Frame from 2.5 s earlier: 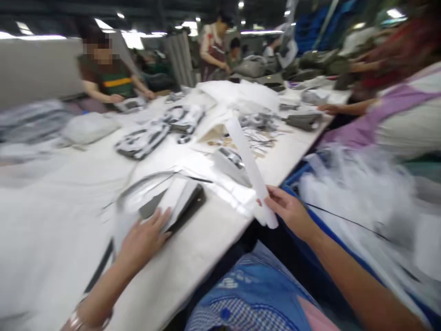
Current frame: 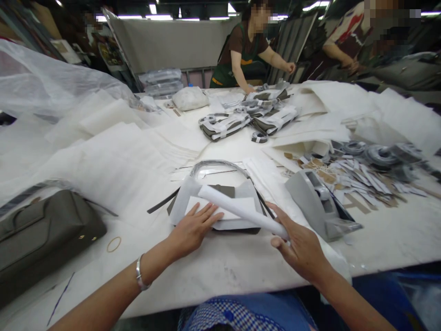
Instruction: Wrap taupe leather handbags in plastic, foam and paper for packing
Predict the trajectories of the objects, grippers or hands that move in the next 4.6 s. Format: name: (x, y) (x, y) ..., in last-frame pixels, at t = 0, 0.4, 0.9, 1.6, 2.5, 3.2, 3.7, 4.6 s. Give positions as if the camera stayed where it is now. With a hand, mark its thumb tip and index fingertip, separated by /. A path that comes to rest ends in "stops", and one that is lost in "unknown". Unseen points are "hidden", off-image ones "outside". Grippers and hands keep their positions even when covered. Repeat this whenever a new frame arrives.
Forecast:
long white foam roll: (241, 211) (219, 255) (225, 229) (223, 225) (229, 228) (235, 215) (185, 261) (185, 261)
thin translucent white wrapping strip: hidden hidden hidden hidden hidden hidden (293, 220) (264, 254)
left hand: (203, 225)/(222, 216) (211, 230)/(225, 215) (211, 235)/(225, 214) (215, 223)/(225, 213) (211, 224)/(234, 215) (221, 224)/(230, 211) (220, 220)/(226, 205) (216, 210)/(222, 194)
right hand: (270, 232)/(269, 204) (257, 254)/(245, 246) (240, 238)/(228, 232) (250, 224)/(239, 216) (262, 231)/(253, 223) (255, 214)/(253, 209) (300, 230)/(294, 218) (257, 236)/(261, 216)

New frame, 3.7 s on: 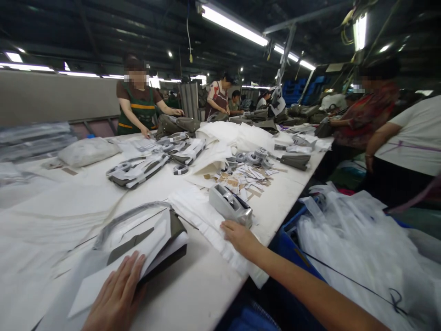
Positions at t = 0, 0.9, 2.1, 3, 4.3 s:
taupe handbag covered with white paper and foam: (127, 259) (123, 255) (151, 277) (136, 287) (133, 287)
thin translucent white wrapping strip: (219, 230) (205, 282) outside (206, 296) (203, 299)
left hand: (141, 283)/(142, 259) (133, 273)/(130, 250) (164, 291)/(171, 265) (154, 313)/(167, 283) (169, 305)/(181, 277)
right hand: (227, 235)/(220, 228) (192, 269)/(192, 244) outside (157, 227)/(161, 224) (200, 272)/(175, 277)

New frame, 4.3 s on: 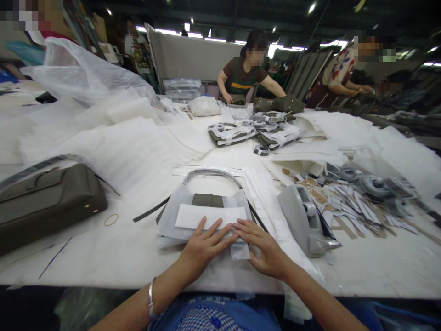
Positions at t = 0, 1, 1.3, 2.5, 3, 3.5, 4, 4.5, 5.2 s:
thin translucent white wrapping strip: (243, 268) (243, 268) (242, 268) (238, 281) (243, 292) (241, 223) (241, 227) (243, 223) (238, 219)
left hand: (222, 245)/(237, 236) (220, 243)/(235, 236) (215, 240)/(235, 236) (213, 241)/(237, 237) (217, 243)/(237, 240) (223, 250)/(231, 243) (221, 245)/(229, 239) (222, 241)/(234, 234) (210, 239)/(236, 234)
right hand: (251, 246)/(234, 232) (233, 209)/(226, 210) (263, 262)/(252, 248) (252, 312)/(233, 303) (262, 327)/(240, 318) (247, 214)/(235, 210) (232, 210)/(237, 211) (233, 203)/(231, 197) (309, 214)/(314, 225)

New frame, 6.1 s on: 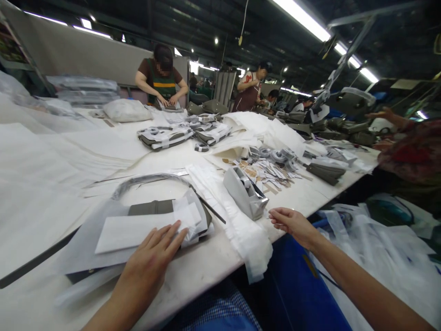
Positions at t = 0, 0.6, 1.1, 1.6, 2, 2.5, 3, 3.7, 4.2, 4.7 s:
taupe handbag covered with white paper and foam: (143, 230) (144, 229) (148, 225) (147, 226) (147, 227) (147, 226) (148, 226) (153, 229) (152, 234) (154, 230)
small piece of clear tape: (269, 215) (238, 214) (179, 210) (181, 210) (179, 204) (181, 205) hidden hidden hidden hidden
left hand: (159, 252)/(187, 230) (159, 251)/(186, 231) (178, 242)/(184, 230) (178, 242)/(183, 228) (177, 241)/(183, 228) (177, 241)/(183, 227) (176, 246)/(185, 229) (173, 254)/(187, 238) (168, 264)/(185, 242) (105, 274)/(132, 243)
right hand: (269, 210)/(268, 214) (243, 215)/(238, 219) (181, 210)/(182, 210) (176, 211)/(182, 203) (177, 204)/(179, 203) (178, 206)/(178, 200) (174, 188)/(175, 190) (177, 218)/(187, 211) (188, 268)/(179, 233) (192, 252)/(180, 231)

